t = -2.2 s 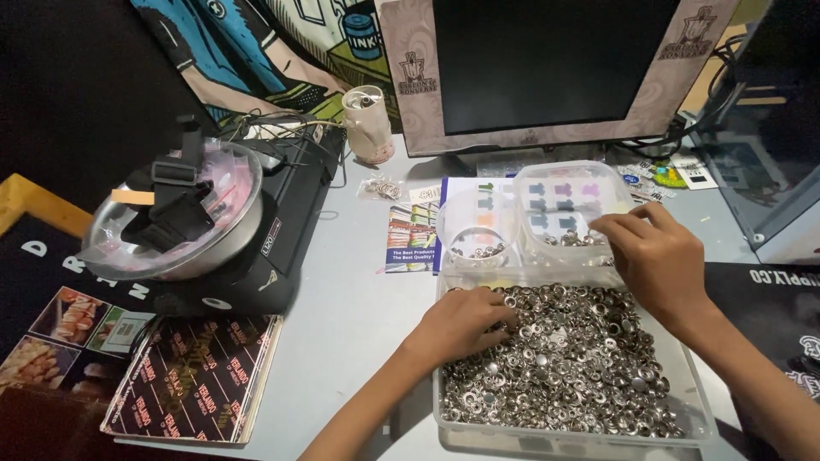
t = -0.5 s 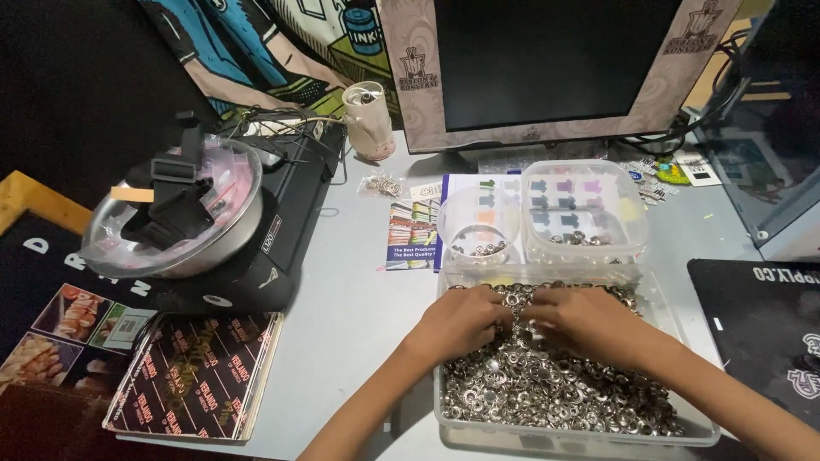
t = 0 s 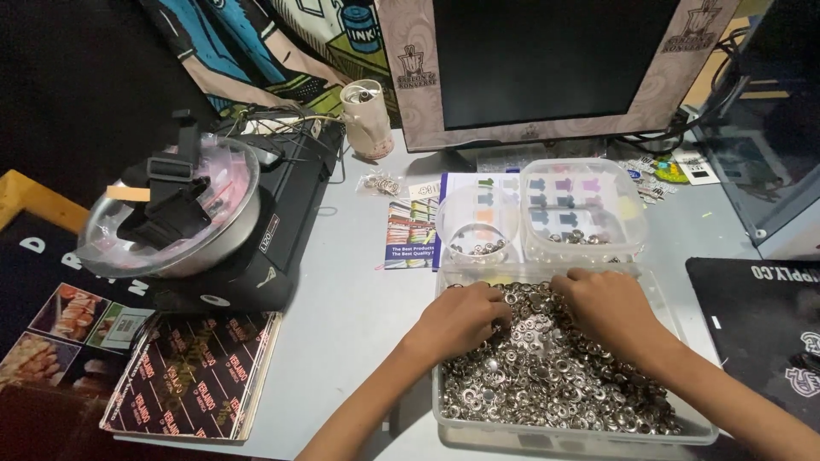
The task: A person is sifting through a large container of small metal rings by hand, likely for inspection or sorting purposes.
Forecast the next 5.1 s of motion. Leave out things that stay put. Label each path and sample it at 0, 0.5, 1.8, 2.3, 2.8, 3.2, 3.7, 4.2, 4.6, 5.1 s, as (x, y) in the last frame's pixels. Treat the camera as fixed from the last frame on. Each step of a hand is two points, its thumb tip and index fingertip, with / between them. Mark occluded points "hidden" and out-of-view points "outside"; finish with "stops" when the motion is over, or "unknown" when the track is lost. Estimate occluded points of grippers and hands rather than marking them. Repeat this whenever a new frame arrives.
small silver metal ring: hidden hidden hidden (517, 311) (565, 264) (599, 224) hidden hidden hidden hidden
left hand: (480, 324)/(501, 317) (491, 329)/(502, 317) (494, 329)/(504, 314) (509, 319)/(509, 313) (512, 339)/(510, 314) (509, 345)/(511, 317) (508, 343)/(510, 320) (505, 339)/(508, 318) (504, 338)/(505, 319) (516, 322)/(523, 299)
right hand: (576, 297)/(562, 296) (568, 306)/(546, 298) (549, 325)/(527, 324) (535, 323)/(520, 321) (566, 272)/(557, 262) (611, 233)/(601, 226) (590, 337)/(617, 344) (549, 367)/(523, 359) (554, 335)/(530, 331) (537, 317)/(517, 310)

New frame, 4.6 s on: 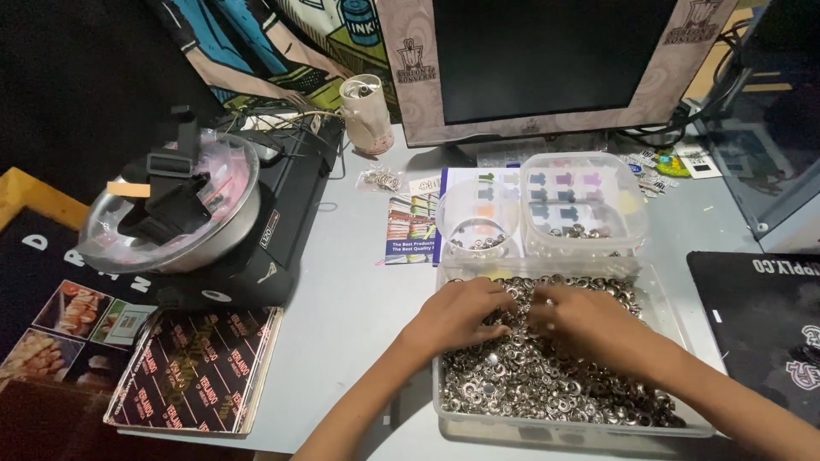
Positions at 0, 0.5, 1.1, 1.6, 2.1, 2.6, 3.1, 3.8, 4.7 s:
small silver metal ring: hidden (520, 304) (525, 302) (524, 297) (520, 295) (466, 237) hidden hidden hidden
left hand: (504, 333)/(505, 314) (516, 317)/(523, 294) (517, 308)/(522, 298) (517, 307)/(516, 296) (513, 300)/(515, 292) (461, 241)/(466, 235) (480, 252)/(485, 250) (503, 337)/(507, 324) (527, 356)/(509, 345)
right hand: (554, 329)/(530, 325) (537, 311)/(517, 305) (535, 310)/(530, 299) (536, 306)/(531, 289) (532, 303)/(524, 292) (535, 330)/(515, 320) (533, 347)/(517, 333) (559, 318)/(546, 307) (545, 326)/(530, 315)

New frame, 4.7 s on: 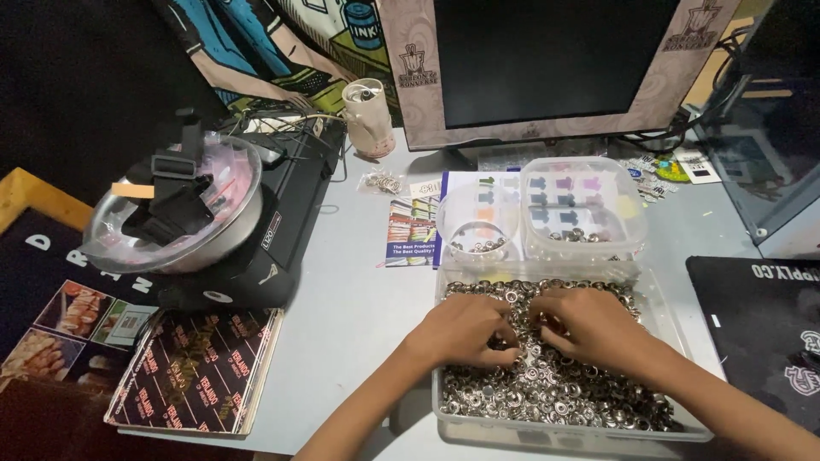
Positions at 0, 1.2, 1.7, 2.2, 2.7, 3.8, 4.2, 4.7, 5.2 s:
small silver metal ring: hidden (535, 282) (554, 257) hidden hidden hidden hidden hidden hidden
small silver metal ring: hidden hidden hidden hidden hidden (523, 317) (529, 309) (545, 273) hidden
left hand: (526, 359)/(508, 349) (515, 321)/(513, 317) (490, 332)/(501, 321) (493, 333)/(503, 326) (498, 336)/(502, 322) (511, 322)/(514, 314) (509, 328)/(514, 317) (507, 336)/(508, 321) (502, 341)/(511, 321)
right hand: (544, 329)/(530, 318) (538, 287)/(535, 282) (565, 265)/(553, 259) (564, 270)/(557, 236) (545, 335)/(545, 324) (535, 324)/(520, 316) (539, 313)/(521, 302) (549, 282)/(538, 264) (558, 279)/(548, 238)

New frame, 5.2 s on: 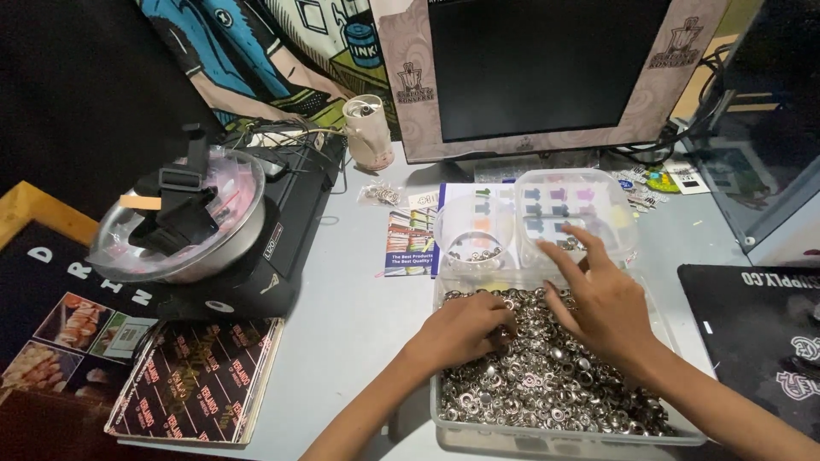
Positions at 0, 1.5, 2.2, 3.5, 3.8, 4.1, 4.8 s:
small silver metal ring: hidden hidden hidden hidden hidden (521, 325) (482, 268)
left hand: (500, 346)/(508, 327) (485, 337)/(502, 324) (495, 337)/(504, 325) (499, 327)/(504, 320) (498, 330)/(504, 323) (512, 329)/(514, 321) (484, 271)/(480, 273)
right hand: (552, 285)/(542, 245) (548, 317)/(527, 304) (545, 338)/(535, 333) (535, 351)/(529, 343) (545, 360)/(532, 352) (539, 341)/(520, 325) (531, 321)/(522, 315)

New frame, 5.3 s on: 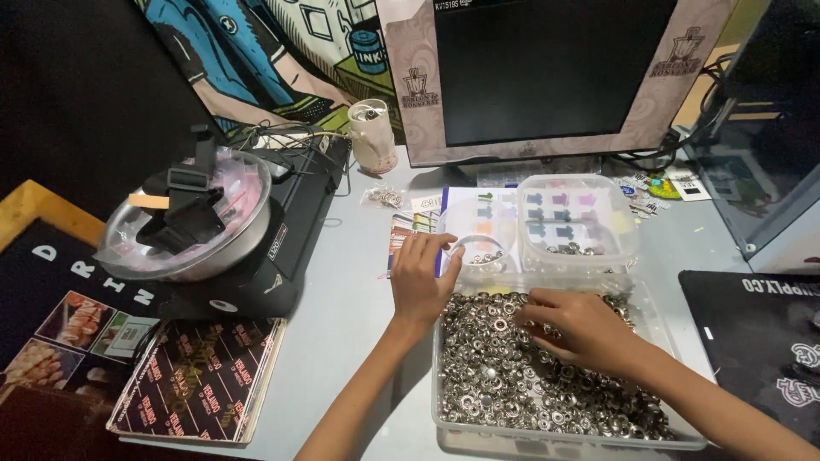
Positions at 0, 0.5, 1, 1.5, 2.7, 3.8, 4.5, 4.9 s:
left hand: (460, 251)/(453, 246) (516, 305)/(504, 301) (509, 331)/(507, 323) (508, 329)/(506, 325) (514, 324)/(517, 311) (480, 270)/(488, 262) (495, 333)/(498, 313) (483, 328)/(497, 314)
right hand: (533, 331)/(518, 327) (533, 383)/(528, 382) (529, 357)/(530, 357) (533, 393)/(532, 386) (529, 314)/(529, 312) (542, 321)/(536, 310) (527, 365)/(534, 363) (547, 328)/(538, 315)

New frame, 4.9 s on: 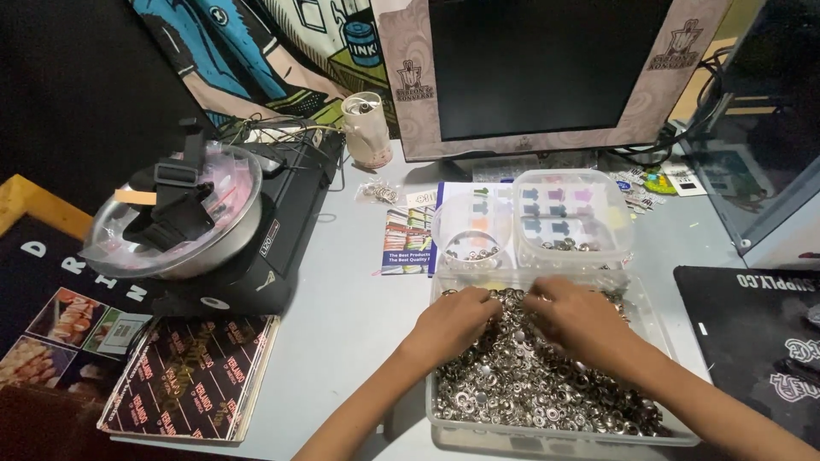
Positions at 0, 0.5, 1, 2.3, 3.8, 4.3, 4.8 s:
left hand: (478, 325)/(492, 312) (481, 328)/(493, 316) (483, 329)/(497, 316) (503, 328)/(503, 320) (488, 330)/(500, 324) (507, 319)/(510, 305) (508, 319)/(507, 310)
right hand: (542, 325)/(533, 312) (552, 321)/(541, 309) (545, 330)/(536, 323) (529, 321)/(512, 308) (538, 317)/(525, 300) (534, 316)/(517, 306) (530, 322)/(508, 309)

